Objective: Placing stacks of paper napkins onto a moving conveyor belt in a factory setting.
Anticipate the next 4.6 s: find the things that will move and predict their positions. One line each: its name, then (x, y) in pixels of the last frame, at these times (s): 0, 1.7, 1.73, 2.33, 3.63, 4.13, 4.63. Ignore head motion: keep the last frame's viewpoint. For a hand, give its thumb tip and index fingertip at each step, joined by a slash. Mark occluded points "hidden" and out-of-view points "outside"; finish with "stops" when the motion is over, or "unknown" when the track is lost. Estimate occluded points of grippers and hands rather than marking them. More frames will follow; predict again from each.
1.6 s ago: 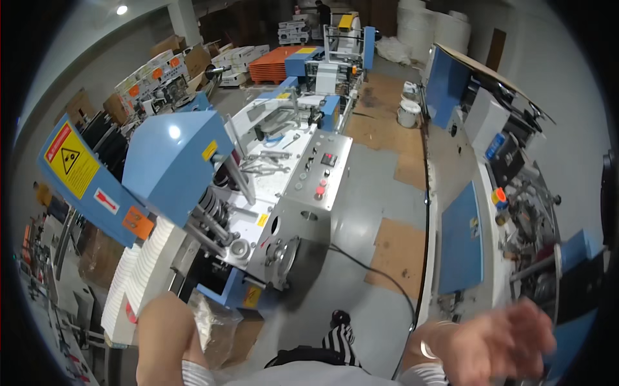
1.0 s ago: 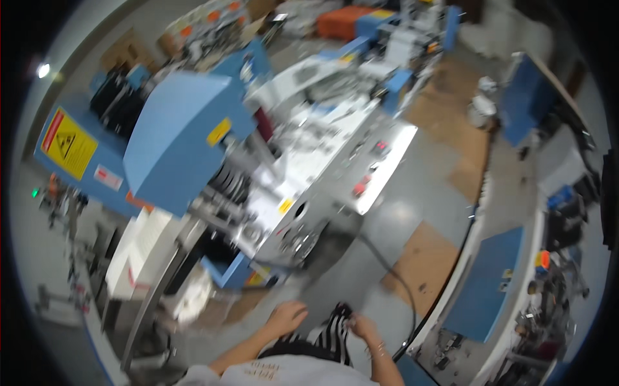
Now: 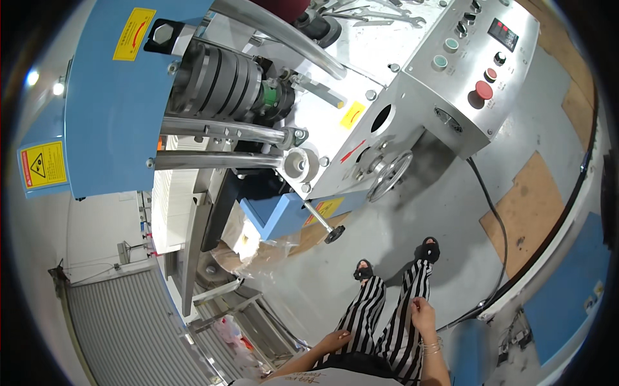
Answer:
left hand: (350, 337)/(348, 335) (243, 318)/(246, 306) (242, 315)/(245, 303) (231, 293)/(239, 288) (230, 294)/(236, 287) (232, 296)/(237, 293) (224, 305)/(226, 299)
right hand: (412, 305)/(414, 301) (234, 310)/(245, 304) (238, 308)/(247, 300) (246, 293)/(247, 287) (236, 295)/(238, 289) (247, 295)/(250, 288) (230, 292)/(229, 289)

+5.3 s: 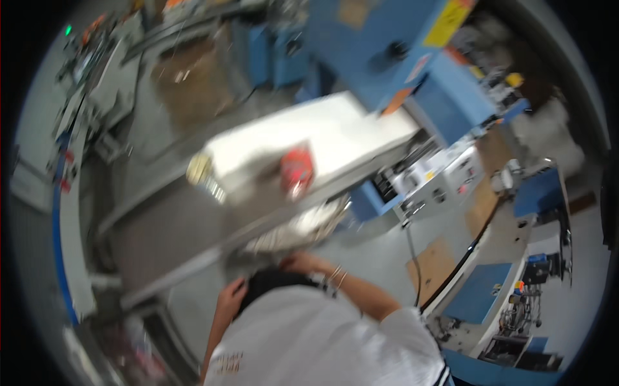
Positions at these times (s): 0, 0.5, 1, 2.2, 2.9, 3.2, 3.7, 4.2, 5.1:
left hand: (245, 287)/(242, 278) (236, 324)/(236, 325) (255, 362)/(261, 357) (253, 332)/(249, 325) (265, 335)/(263, 330) (270, 339)/(267, 332) (287, 351)/(282, 348) (272, 353)/(266, 354) (221, 330)/(215, 327)
right hand: (285, 270)/(279, 266) (315, 274)/(311, 271) (322, 277)/(318, 273) (312, 276)/(303, 266) (282, 342)/(286, 338) (273, 306)/(246, 300) (289, 291)/(267, 280) (388, 292)/(387, 289) (364, 329)/(361, 327)

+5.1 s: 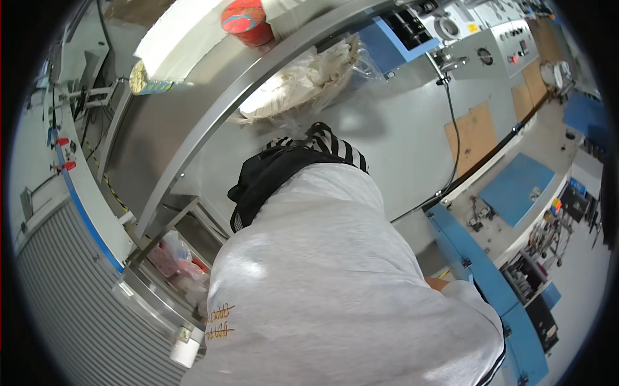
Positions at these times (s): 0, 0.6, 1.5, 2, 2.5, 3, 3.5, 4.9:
left hand: (236, 228)/(231, 226) (227, 225)/(222, 223) (325, 173)/(330, 162) (333, 163)/(332, 158) (357, 189)/(350, 178) (348, 208)/(338, 195) (329, 223)/(316, 206) (206, 211)/(206, 212)
right hand: (381, 223)/(379, 220) (383, 227)/(384, 231) (375, 189)/(377, 190) (383, 198)/(381, 204) (374, 221)/(370, 211) (359, 217)/(359, 238) (347, 221)/(344, 222) (344, 169)/(344, 143)

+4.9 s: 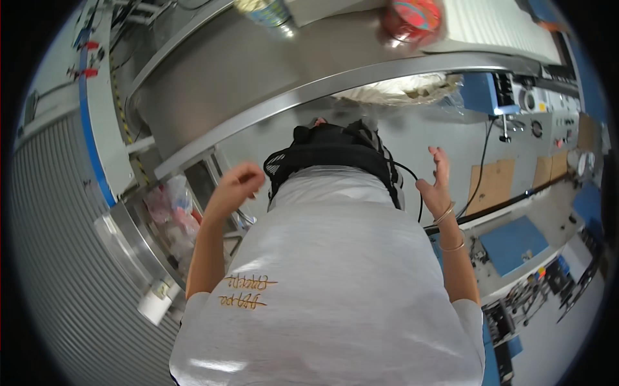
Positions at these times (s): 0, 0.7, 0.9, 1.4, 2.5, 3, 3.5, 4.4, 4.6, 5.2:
left hand: (263, 176)/(261, 177) (290, 190)/(288, 186) (276, 209)/(274, 204) (321, 267)/(317, 263) (295, 219)/(284, 211) (285, 173)/(283, 170) (247, 151)/(248, 152) (298, 129)/(304, 124) (289, 133)/(295, 129) (291, 149)/(289, 144)
right hand: (412, 180)/(421, 158) (382, 156)/(371, 139) (389, 162)/(370, 147) (395, 173)/(379, 163) (411, 165)/(399, 151) (382, 142)/(375, 121) (371, 125)/(370, 108) (363, 147)/(346, 114) (363, 144)/(344, 109) (339, 115)/(347, 118)

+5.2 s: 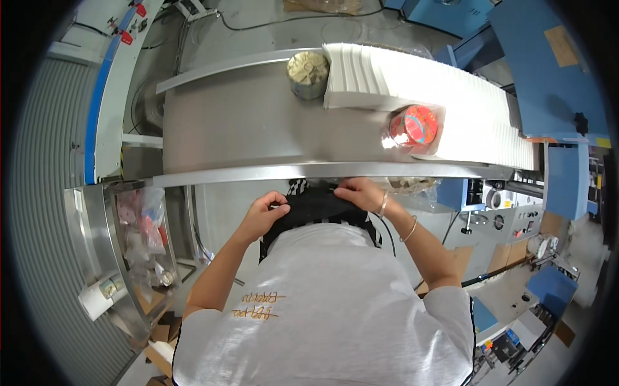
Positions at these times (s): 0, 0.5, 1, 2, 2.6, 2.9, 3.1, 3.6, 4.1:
long stack of white napkins: (411, 82) (411, 82) (418, 83) (421, 89) (412, 87) (412, 86) (412, 87) (410, 86) (348, 73)
gold and blue can: (308, 74) (304, 66) (297, 138) stops
left hand: (288, 208)/(287, 203) (307, 92)/(304, 51) (322, 60)/(325, 69) (338, 60)/(322, 63) (345, 68)/(329, 67) (341, 69)/(315, 72) (346, 68)/(317, 71) (353, 67)/(325, 70) (281, 67)/(280, 65)
right hand: (336, 191)/(340, 195) (311, 86)/(315, 72) (344, 94)/(352, 80) (474, 106)/(475, 98) (488, 92)/(489, 92) (490, 93)/(491, 92) (487, 94)/(488, 94) (472, 89)/(482, 101) (416, 66)/(434, 79)

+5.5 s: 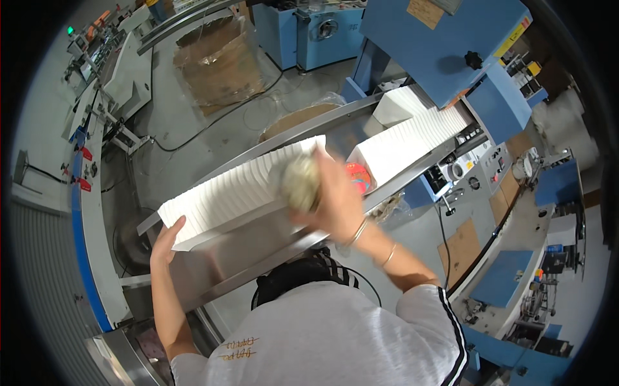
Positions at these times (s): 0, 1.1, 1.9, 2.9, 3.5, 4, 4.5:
long stack of white napkins: (242, 195) (245, 189) (232, 228) (123, 303) (146, 382) outside outside
gold and blue can: (300, 183) (370, 120) (370, 120) (370, 120) (370, 120) (370, 120) hidden
left hand: (182, 218)/(178, 212) (187, 211)/(184, 205) (173, 245)/(174, 239) (126, 345)/(120, 332) outside outside (119, 363)/(116, 370)
right hand: (300, 205)/(319, 147) (299, 154)/(324, 149) (301, 186)/(301, 188) (139, 262)/(139, 235) (131, 344)/(123, 353) (126, 362)/(124, 350) (109, 354)/(117, 345)

